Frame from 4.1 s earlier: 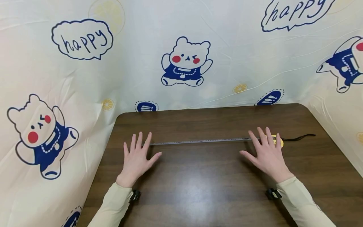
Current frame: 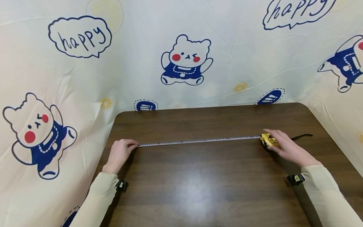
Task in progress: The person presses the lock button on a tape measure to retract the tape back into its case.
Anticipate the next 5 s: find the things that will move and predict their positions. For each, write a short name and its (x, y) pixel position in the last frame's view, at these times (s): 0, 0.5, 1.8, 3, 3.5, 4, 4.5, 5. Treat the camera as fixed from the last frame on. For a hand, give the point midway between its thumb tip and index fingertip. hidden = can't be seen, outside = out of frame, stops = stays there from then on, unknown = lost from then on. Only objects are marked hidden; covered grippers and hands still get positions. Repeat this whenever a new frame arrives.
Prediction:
yellow and black tape measure: (270, 141) (269, 142) (263, 143) (259, 144) (257, 145) (255, 145) (252, 145) (250, 145)
left hand: (131, 145) (133, 145) (138, 145) (142, 146) (143, 146) (144, 146) stops
right hand: (261, 140) (261, 140) (256, 141) (251, 142) (249, 142) (247, 142) (245, 142) (242, 142)

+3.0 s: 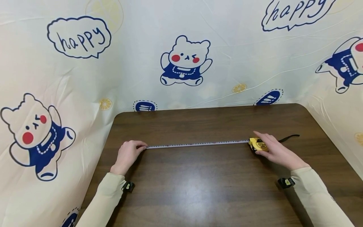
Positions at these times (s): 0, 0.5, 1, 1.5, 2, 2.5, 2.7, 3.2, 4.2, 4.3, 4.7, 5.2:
yellow and black tape measure: (259, 145) (256, 145) (254, 145) (252, 145) (249, 145) (247, 146) (246, 146) (243, 146) (240, 148) (240, 148) (237, 149) (235, 149)
left hand: (141, 147) (142, 147) (143, 147) (144, 147) (146, 147) (147, 147) (148, 147) (150, 147) (154, 147) (154, 147) (155, 147) (157, 147)
right hand: (250, 142) (248, 143) (246, 143) (244, 143) (241, 142) (238, 144) (237, 144) (234, 144) (231, 146) (231, 147) (228, 148) (226, 148)

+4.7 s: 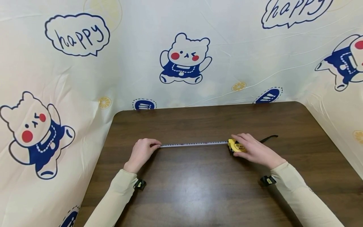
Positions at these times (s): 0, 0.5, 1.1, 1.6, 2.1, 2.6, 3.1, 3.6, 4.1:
yellow and black tape measure: (237, 147) (235, 147) (232, 148) (228, 149) (225, 149) (223, 149) (220, 149) (218, 149) (215, 149)
left hand: (155, 146) (157, 146) (160, 146) (164, 146) (167, 146) (171, 146) (175, 146) (178, 146) (181, 145)
right hand: (228, 146) (226, 146) (223, 148) (218, 149) (216, 150) (213, 150) (211, 150) (208, 150) (206, 149)

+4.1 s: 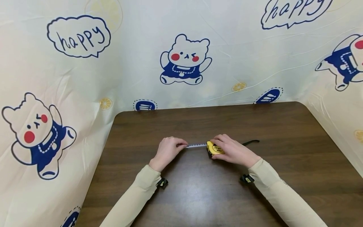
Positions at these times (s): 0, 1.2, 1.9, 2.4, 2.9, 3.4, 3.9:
yellow and black tape measure: (216, 149) (210, 151) (208, 153) (210, 153) (219, 149) (244, 138) (258, 137)
left hand: (182, 145) (191, 147) (194, 147) (196, 147) (190, 147) (171, 148) (158, 146)
right hand: (206, 150) (200, 153) (199, 154) (200, 154) (209, 150) (235, 138) (250, 137)

